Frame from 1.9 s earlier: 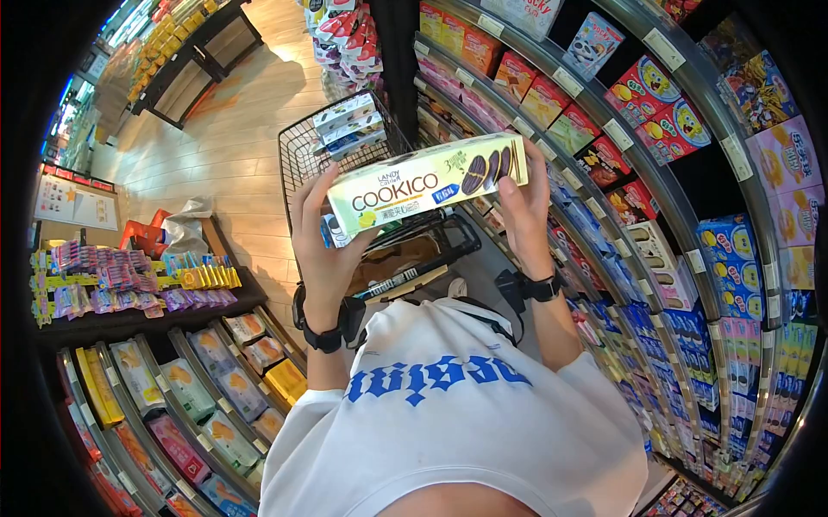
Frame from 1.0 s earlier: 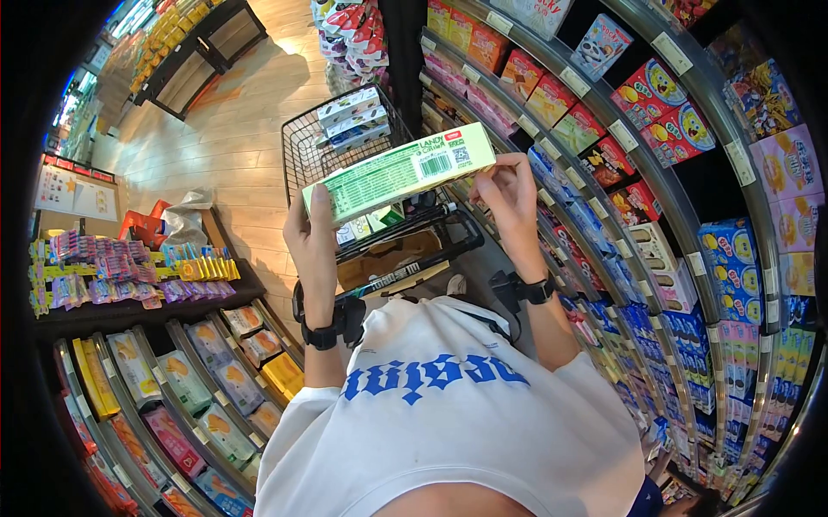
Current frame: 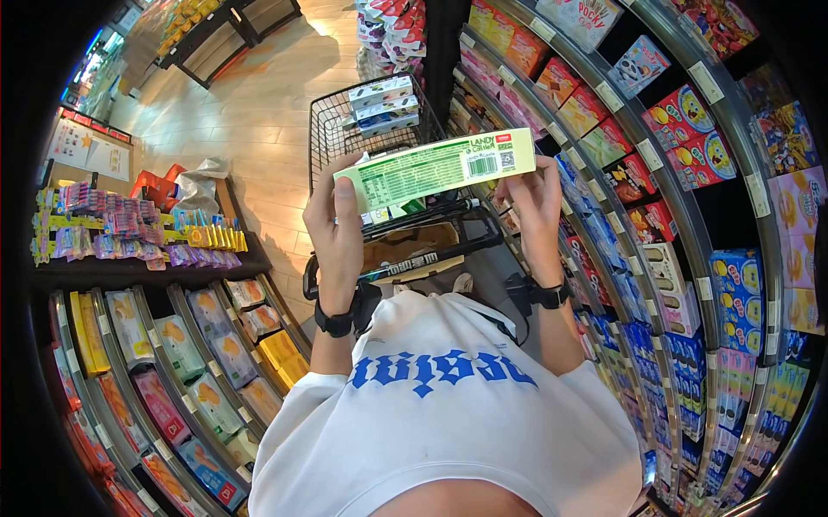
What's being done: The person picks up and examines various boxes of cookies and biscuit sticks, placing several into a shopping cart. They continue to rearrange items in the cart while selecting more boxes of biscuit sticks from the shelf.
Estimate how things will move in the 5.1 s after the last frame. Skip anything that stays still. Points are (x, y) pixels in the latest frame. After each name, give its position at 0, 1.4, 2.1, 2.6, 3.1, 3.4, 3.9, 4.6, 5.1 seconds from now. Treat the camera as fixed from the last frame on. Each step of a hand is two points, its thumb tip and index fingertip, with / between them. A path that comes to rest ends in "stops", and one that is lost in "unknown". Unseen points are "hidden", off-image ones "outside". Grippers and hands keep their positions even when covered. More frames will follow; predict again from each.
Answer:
green Cookico cookie box: (435, 169) (386, 163) (384, 181) (393, 188) (413, 186) (418, 183) (423, 179) (416, 193) (456, 210)
left hand: (343, 176)/(361, 164) (339, 177)/(342, 191) (366, 194)/(340, 175) (366, 200)/(341, 177) (327, 198)/(271, 159) (338, 201)/(285, 153) (334, 196)/(297, 147) (371, 177)/(362, 171) (428, 215)/(410, 224)
right hand: (509, 175)/(518, 164) (481, 195)/(528, 129) (474, 200)/(513, 127) (435, 217)/(482, 128) (444, 214)/(451, 174) (447, 213)/(455, 172) (451, 209)/(459, 169) (470, 190)/(462, 184) (496, 189)/(490, 204)

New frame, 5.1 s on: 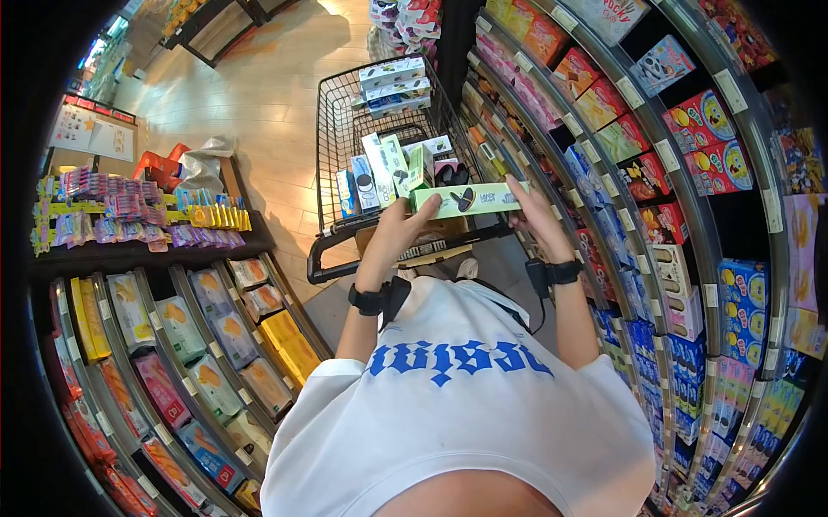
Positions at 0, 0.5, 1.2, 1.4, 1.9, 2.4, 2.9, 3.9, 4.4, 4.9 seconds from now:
green Cookico cookie box: (468, 199) (414, 156) (402, 178) (384, 180) (374, 164) (370, 167) (366, 180) (357, 158) (353, 161) (354, 165)
green Cookico cookie box: (419, 168) (419, 168) (419, 168) (419, 168) (419, 168) (419, 168) (415, 159) (404, 147) (426, 158) (418, 167)
left hand: (439, 203)/(419, 212) (399, 174)/(379, 175) (398, 187)/(384, 186) (382, 190)/(369, 188) (379, 174)/(363, 172) (361, 180)/(360, 184) (370, 181)/(357, 180) (349, 169)/(347, 168) (335, 165)/(350, 167) (341, 164)/(365, 167)
right hand: (511, 180)/(502, 194) (542, 192)/(530, 197) (533, 185)/(527, 200) (510, 178)/(504, 191) (466, 176)/(462, 181) (405, 175)/(399, 156) (406, 181)/(402, 171) (427, 138)/(416, 138) (445, 142)/(434, 147) (436, 155)/(430, 158)

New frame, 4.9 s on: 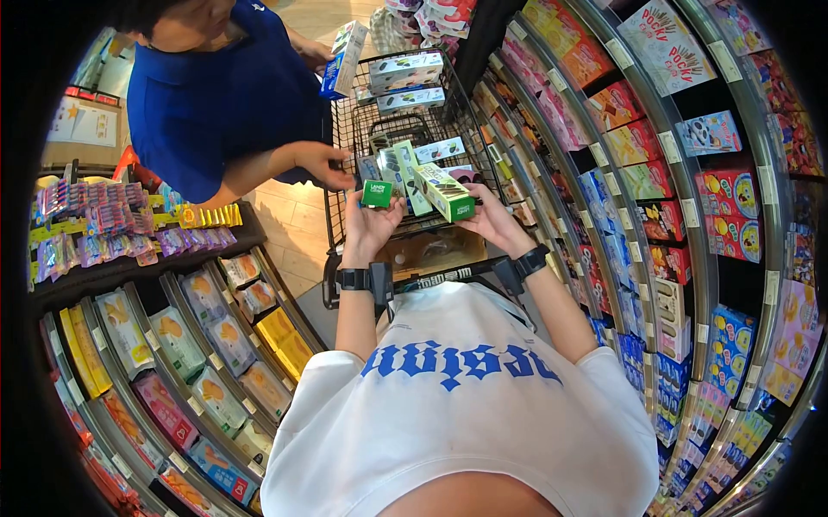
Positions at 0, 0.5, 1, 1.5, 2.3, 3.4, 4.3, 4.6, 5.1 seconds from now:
green Cookico cookie box: (376, 190) (368, 177) (351, 62) stops
green Cookico cookie box: (444, 191) (447, 193) (449, 195) (449, 202) (383, 180) (395, 181) stops
black sunglasses with pink cloth: (471, 178) (471, 178) (471, 178) (471, 178) (471, 178) (471, 178) (463, 185) (453, 191) (463, 199)
left hand: (363, 189)/(389, 192) (354, 182)/(381, 184) (337, 166)/(369, 142) (430, 204)/(415, 199) (389, 177)/(379, 172) (409, 204)/(394, 185) (428, 246)/(410, 229) (438, 263)/(412, 231) (438, 286)/(422, 237)
right hand: (472, 190)/(463, 190) (475, 194)/(467, 192) (476, 197)/(468, 192) (473, 208)/(465, 197) (498, 230)/(489, 228) (499, 229)/(488, 228) (479, 178)/(474, 177) (451, 178)/(448, 174) (451, 191)/(451, 190)

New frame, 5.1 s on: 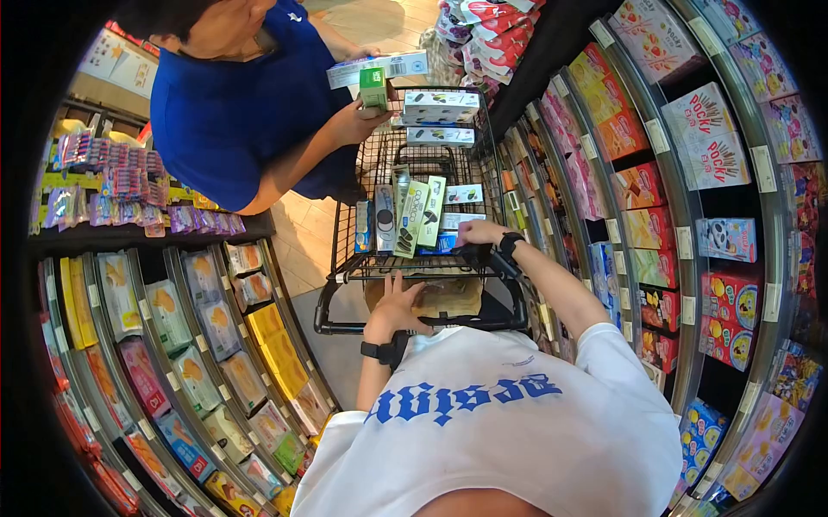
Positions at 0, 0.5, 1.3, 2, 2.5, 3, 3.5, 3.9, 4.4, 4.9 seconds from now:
left hand: (426, 336)/(421, 284) (419, 338)/(410, 287) (396, 338)/(387, 303) (397, 339)/(388, 304) stops
right hand: (460, 241)/(460, 238) (463, 219)/(460, 206) (466, 214)/(470, 208) (466, 220)/(463, 210) (463, 250)/(459, 236) (455, 240)/(455, 230) (457, 248)/(465, 241) (462, 249)/(467, 239) (463, 248)/(460, 236) (464, 250)/(461, 229)

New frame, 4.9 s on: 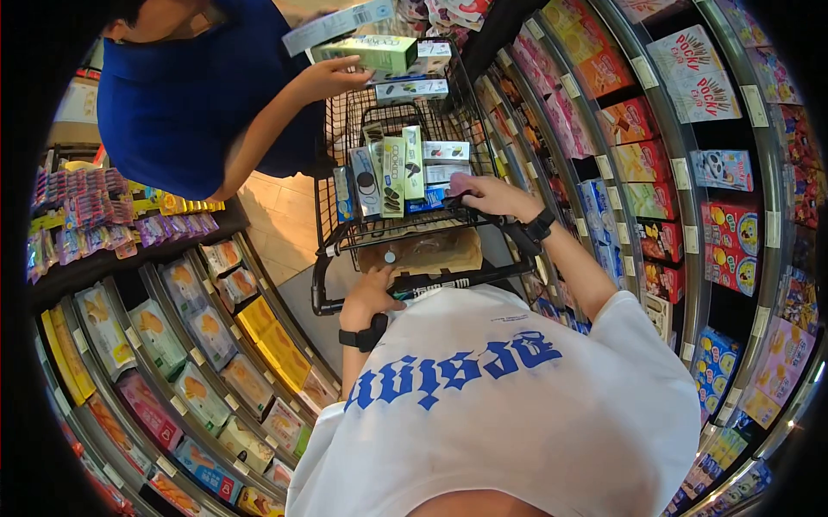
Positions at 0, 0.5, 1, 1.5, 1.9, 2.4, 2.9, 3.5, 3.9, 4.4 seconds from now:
green Cookico cookie box: (413, 163) (413, 163) (411, 163) (417, 165) (428, 171) (440, 186) (453, 236) (491, 243) (528, 266) (520, 242)
left hand: (399, 310)/(392, 267) (400, 306)/(400, 267) (399, 307)/(395, 265) (400, 308)/(398, 265) (400, 308)/(396, 266) (400, 250)/(389, 215) (419, 247)/(411, 204) (454, 255)/(422, 201) (481, 277)/(463, 230) (439, 289)/(422, 262)
right hand: (461, 200)/(453, 178) (445, 194)/(428, 172) (409, 192)/(424, 175) (415, 190)/(424, 192) (431, 182)/(440, 184) (471, 198)/(473, 187) (503, 229)/(481, 224) (538, 268)/(544, 228) (587, 274)/(584, 236) (544, 240)/(554, 211)

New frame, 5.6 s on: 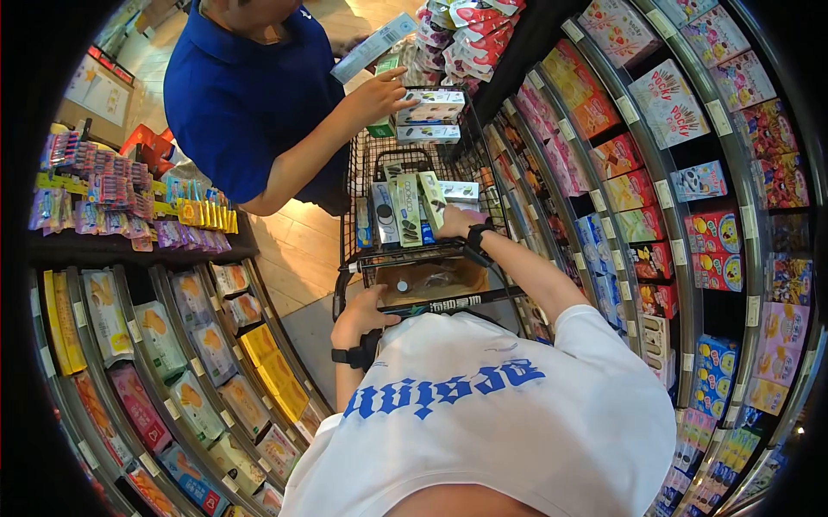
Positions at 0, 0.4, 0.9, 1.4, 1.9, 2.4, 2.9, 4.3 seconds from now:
left hand: (395, 322)/(384, 286) (396, 322)/(384, 287) (419, 318)/(422, 283) (418, 319)/(406, 286) (406, 322)/(400, 293) (399, 320)/(403, 299) (401, 322)/(404, 297) (399, 319)/(402, 286)
right hand: (435, 239)/(442, 209) (434, 237)/(432, 227) (550, 320)/(552, 313) (554, 372)/(560, 370) (445, 231)/(445, 224) (458, 237)/(474, 235) (463, 219)/(466, 218) (478, 232)/(478, 225)

